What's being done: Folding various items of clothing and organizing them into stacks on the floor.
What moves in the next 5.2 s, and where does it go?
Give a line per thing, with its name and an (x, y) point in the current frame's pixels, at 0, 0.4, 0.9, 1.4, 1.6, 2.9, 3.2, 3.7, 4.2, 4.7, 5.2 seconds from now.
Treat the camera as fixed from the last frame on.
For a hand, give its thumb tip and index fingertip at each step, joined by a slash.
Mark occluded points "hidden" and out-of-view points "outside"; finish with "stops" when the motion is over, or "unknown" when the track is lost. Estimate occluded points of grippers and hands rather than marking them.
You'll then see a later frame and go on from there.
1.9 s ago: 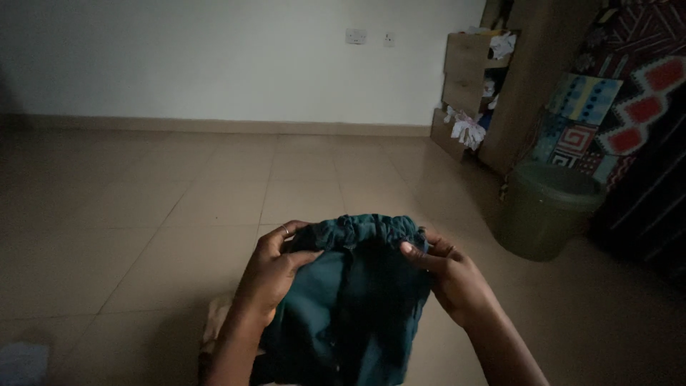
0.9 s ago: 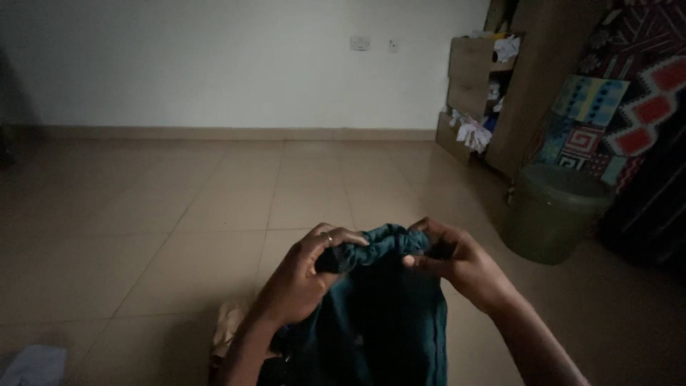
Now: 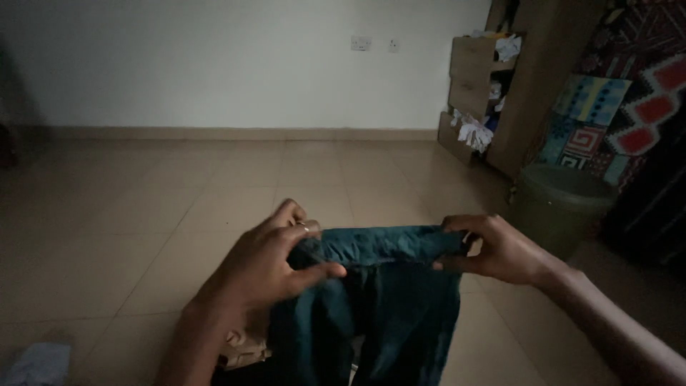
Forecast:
dark green shorts: (367, 306) (360, 291) (356, 300) (349, 313) (350, 312) (320, 227) (323, 222) (310, 203) (316, 206) (315, 211) (324, 204)
left hand: (339, 274)/(312, 235) (308, 235)/(291, 228) (344, 263)/(327, 245) (327, 286)/(316, 274) (318, 275)/(306, 263) (294, 178)/(289, 144) (288, 180)/(287, 143) (270, 159)/(285, 129) (294, 159)/(283, 128) (288, 166)/(290, 125) (303, 156)/(288, 124)
right hand: (433, 266)/(427, 242) (433, 254)/(432, 220) (401, 247)/(395, 231) (403, 256)/(397, 243) (405, 259)/(397, 244) (377, 173)/(364, 148) (376, 168)/(360, 148) (371, 161)/(360, 144) (354, 160)/(360, 140) (359, 155)/(357, 137) (364, 137)/(360, 117)

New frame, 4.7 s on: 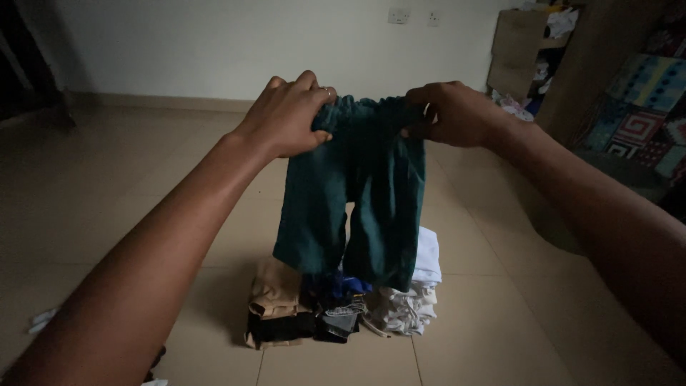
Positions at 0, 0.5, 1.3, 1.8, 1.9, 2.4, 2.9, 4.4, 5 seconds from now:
dark green shorts: (354, 190) (364, 182) (356, 189) (356, 201) (346, 201) (370, 181) (350, 193) (387, 226) (378, 202)
left hand: (329, 141)/(333, 99) (346, 131)/(332, 97) (354, 139)/(324, 113) (367, 123)/(348, 131) (362, 124)/(338, 120) (392, 132)/(393, 120) (379, 108)/(375, 107) (339, 108)/(335, 147) (351, 137)/(339, 148)
right hand: (404, 133)/(403, 114) (411, 113)/(408, 93) (394, 124)/(410, 110) (386, 132)/(393, 107) (384, 144)/(379, 106) (401, 48)/(378, 84) (392, 78)/(385, 97) (422, 168)/(415, 177) (443, 162)/(440, 162)

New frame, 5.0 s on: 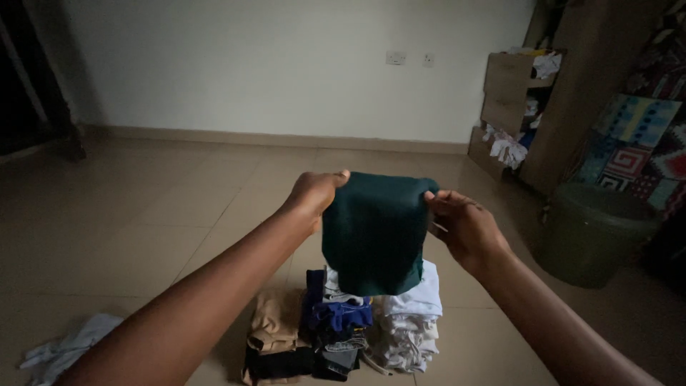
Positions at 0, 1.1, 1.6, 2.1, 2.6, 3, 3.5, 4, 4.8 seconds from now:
dark green shorts: (375, 233) (391, 247) (377, 231) (373, 207) (374, 222) (375, 227) (368, 223) (357, 216) (338, 220)
left hand: (350, 173)/(339, 183) (387, 224)/(380, 203) (368, 194)/(367, 211) (343, 167)/(371, 184) (363, 171)/(378, 193) (371, 223)/(361, 226) (353, 208)/(344, 211) (340, 206)/(331, 206) (335, 233)/(328, 232)
right hand: (434, 196)/(432, 196) (406, 204)/(405, 210) (421, 186)/(408, 194) (400, 216)/(402, 210) (409, 226)/(402, 226) (401, 211)/(401, 227) (387, 203)/(384, 221) (382, 220)/(372, 222) (354, 221)/(351, 227)

